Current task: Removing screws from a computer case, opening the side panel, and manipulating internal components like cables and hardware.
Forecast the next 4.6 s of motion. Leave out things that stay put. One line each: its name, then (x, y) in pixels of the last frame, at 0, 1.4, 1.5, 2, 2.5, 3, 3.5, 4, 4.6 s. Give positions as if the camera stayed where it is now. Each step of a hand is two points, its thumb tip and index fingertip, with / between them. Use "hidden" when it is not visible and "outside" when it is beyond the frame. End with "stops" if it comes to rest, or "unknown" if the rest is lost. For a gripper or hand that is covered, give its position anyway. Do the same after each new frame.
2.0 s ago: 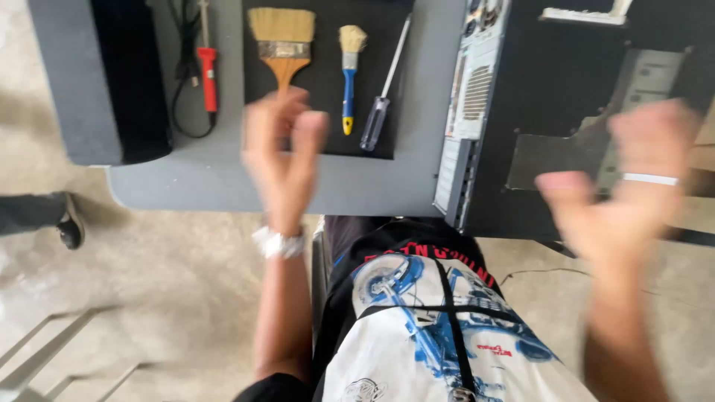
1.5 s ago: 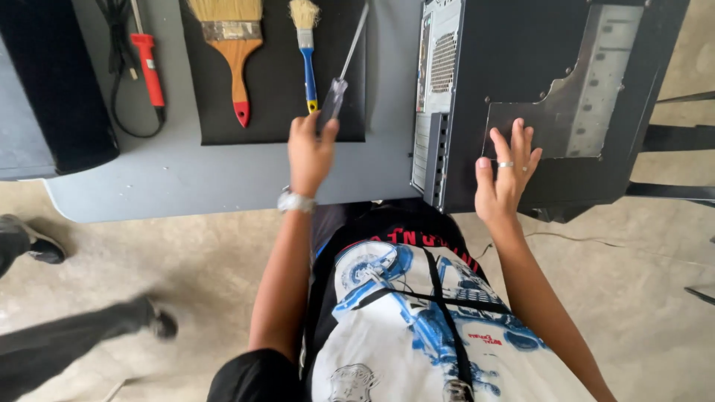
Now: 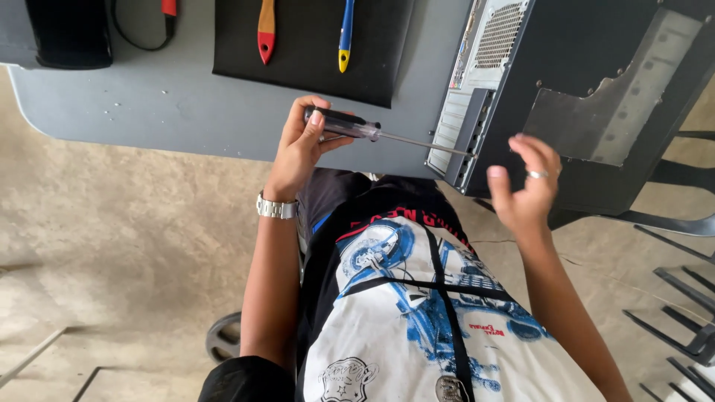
long screwdriver with clear and black handle: (385, 134) (387, 128) (384, 135) (390, 141) (392, 129) (398, 124) (391, 123) (387, 138) (388, 134)
left hand: (317, 111)/(323, 105) (324, 87)/(322, 94) (326, 88)/(305, 132) (319, 87)/(317, 148) (327, 87)/(330, 73) (334, 86)/(337, 46) (343, 69)/(321, 55) (320, 91)/(322, 100) (320, 108)/(325, 84)
right hand: (491, 168)/(510, 141) (468, 166)/(491, 130) stops

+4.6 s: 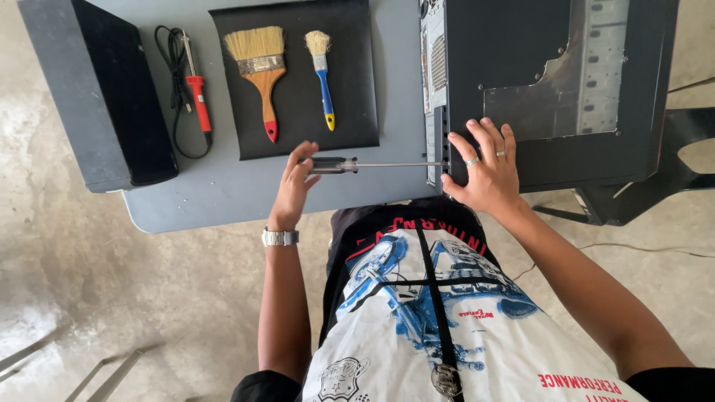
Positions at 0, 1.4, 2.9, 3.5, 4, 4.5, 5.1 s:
long screwdriver with clear and black handle: (369, 165) (368, 169) (367, 167) (321, 159) (381, 134) stops
left hand: (307, 162)/(310, 143) (319, 173)/(314, 158) (309, 167)/(293, 138) (277, 169)/(286, 185) (428, 168)/(428, 161) (448, 162)/(440, 170) (380, 177)/(374, 176)
right hand: (446, 171)/(450, 135) (446, 173)/(449, 137) (446, 172)/(449, 136) (446, 173)/(450, 138) (444, 175)/(449, 138) (456, 182)/(455, 146) (458, 141)/(453, 118)

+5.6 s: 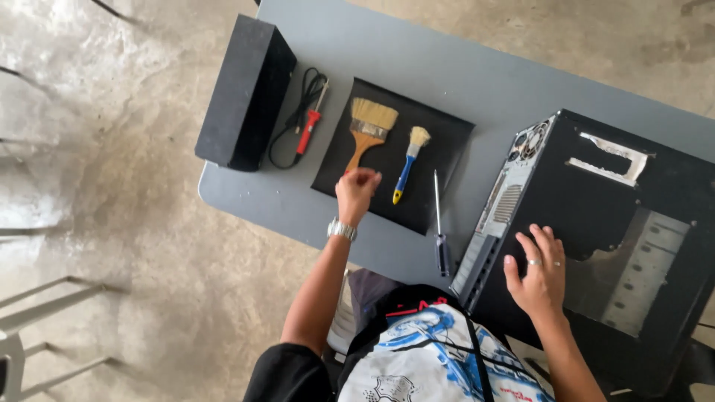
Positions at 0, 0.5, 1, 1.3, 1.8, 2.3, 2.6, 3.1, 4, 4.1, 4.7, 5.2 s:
black side panel with clear window: (609, 246) (609, 246) (609, 246) (602, 248) (577, 241) (639, 299) outside outside (588, 394) (598, 387) (636, 384) (636, 384)
black desktop computer case: (592, 246) (592, 246) (592, 246) (592, 246) (592, 246) (592, 246) (592, 246) (592, 246) (592, 246) (592, 246) (592, 246) (574, 258)
left hand: (380, 176)/(376, 176) (353, 62)/(357, 60) (418, 144)/(414, 150) (518, 253)/(496, 237) (521, 255)/(491, 240) (653, 400)/(639, 352) outside outside/(643, 380) (618, 401)/(637, 372) (614, 398)/(634, 371) (612, 381)/(629, 364) (470, 247)/(455, 237)
right hand: (506, 255)/(518, 236) (513, 255)/(523, 239) (509, 247)/(519, 231) (556, 261)/(562, 254) (663, 335)/(666, 327) outside/(667, 396) outside outside (555, 394)/(531, 387) (563, 388)/(535, 377) (642, 391)/(639, 385) (647, 321)/(648, 312)

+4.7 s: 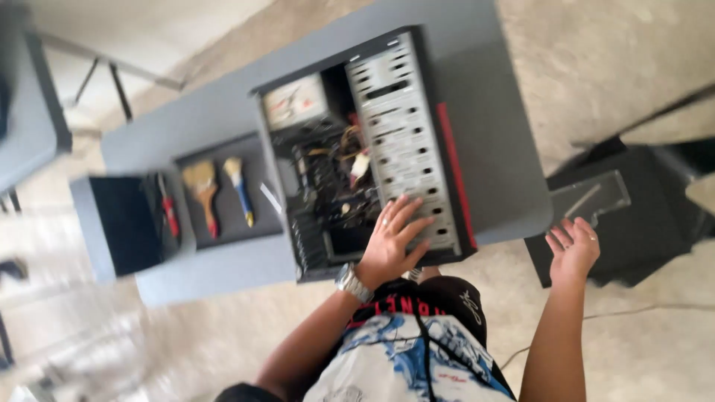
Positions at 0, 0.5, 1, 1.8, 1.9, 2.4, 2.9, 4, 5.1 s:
black desktop computer case: (363, 162) (370, 159) (377, 153) (354, 172) stops
yellow and black power cable with white plug: (321, 152) (321, 152) (321, 152) (318, 153) (316, 154) (319, 151) (324, 148) (350, 109) (348, 110)
left hand: (431, 243)/(433, 219) (308, 206)/(301, 204) (314, 206)/(308, 199) (291, 226)/(289, 215) (289, 225)/(287, 213) (288, 226)/(284, 212) (280, 226)/(279, 214) stops
right hand: (578, 226)/(577, 221) (444, 169)/(464, 158) (357, 166)/(356, 164) (305, 157)/(318, 153) (307, 158)/(319, 162) (300, 152)/(317, 148) (303, 156)/(317, 145) (353, 96)/(356, 99) (359, 147)/(362, 152)

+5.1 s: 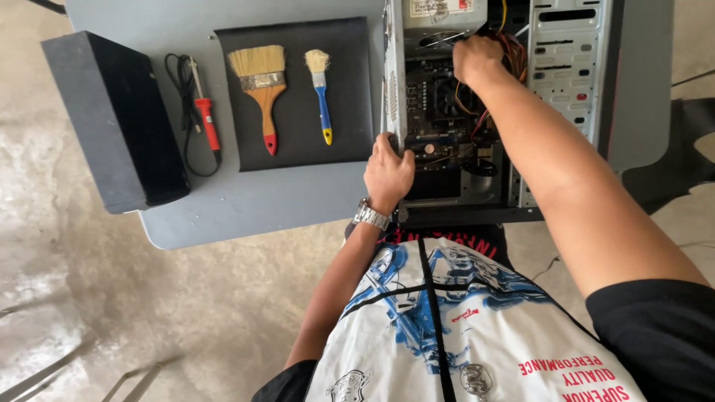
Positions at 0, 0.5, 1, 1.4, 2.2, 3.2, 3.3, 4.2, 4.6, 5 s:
thin multicolored fan cable: (459, 92) (467, 90) (467, 89) (466, 70) (471, 62) (436, 103) stops
left hand: (407, 152)/(393, 138) (429, 143)/(428, 108) (467, 128)/(459, 67) (474, 113)/(464, 73) (472, 127)/(469, 74) (380, 157)/(361, 133) (376, 162)/(365, 146) (406, 190)/(382, 159) stops
right hand: (470, 68)/(470, 75) (482, 64)/(478, 71) (469, 72)/(471, 73) (471, 49)/(474, 71) (474, 53)/(471, 55) (499, 140)/(496, 134) (460, 153)/(458, 147) (398, 169)/(396, 168) (402, 176)/(395, 169) (429, 188)/(425, 171)

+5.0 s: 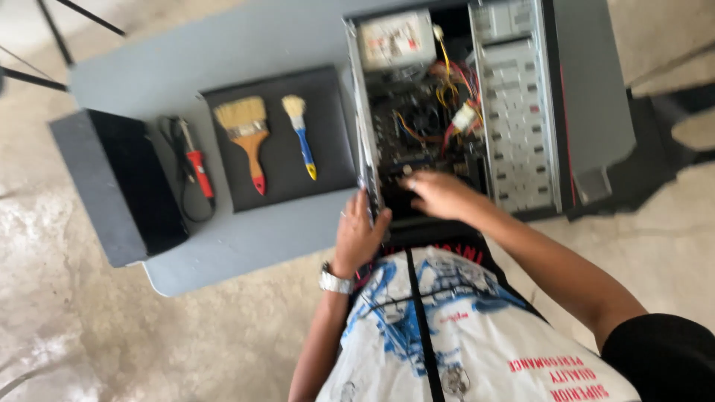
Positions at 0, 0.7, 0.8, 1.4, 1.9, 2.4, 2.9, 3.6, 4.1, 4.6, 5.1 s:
short black cable: hidden hidden hidden hidden hidden hidden hidden hidden (464, 151) (458, 156) (332, 180)
left hand: (388, 212)/(365, 187) (480, 195)/(478, 198) (475, 194)/(474, 194) (426, 189)/(431, 187) (423, 193)/(420, 194) (420, 193)/(418, 193) (420, 189)/(419, 187) (430, 194)/(424, 188) (462, 158)/(459, 149) (454, 164)/(450, 153) (298, 131)/(297, 133)
right hand: (412, 204)/(407, 188) (517, 183)/(521, 171) (517, 183)/(520, 171) (448, 191)/(456, 171) (449, 177)/(456, 174) (458, 168)/(464, 166) (451, 169)/(455, 168) (454, 199)/(454, 199) (480, 156)/(484, 121) (475, 144)/(481, 134) (472, 145)/(479, 134)

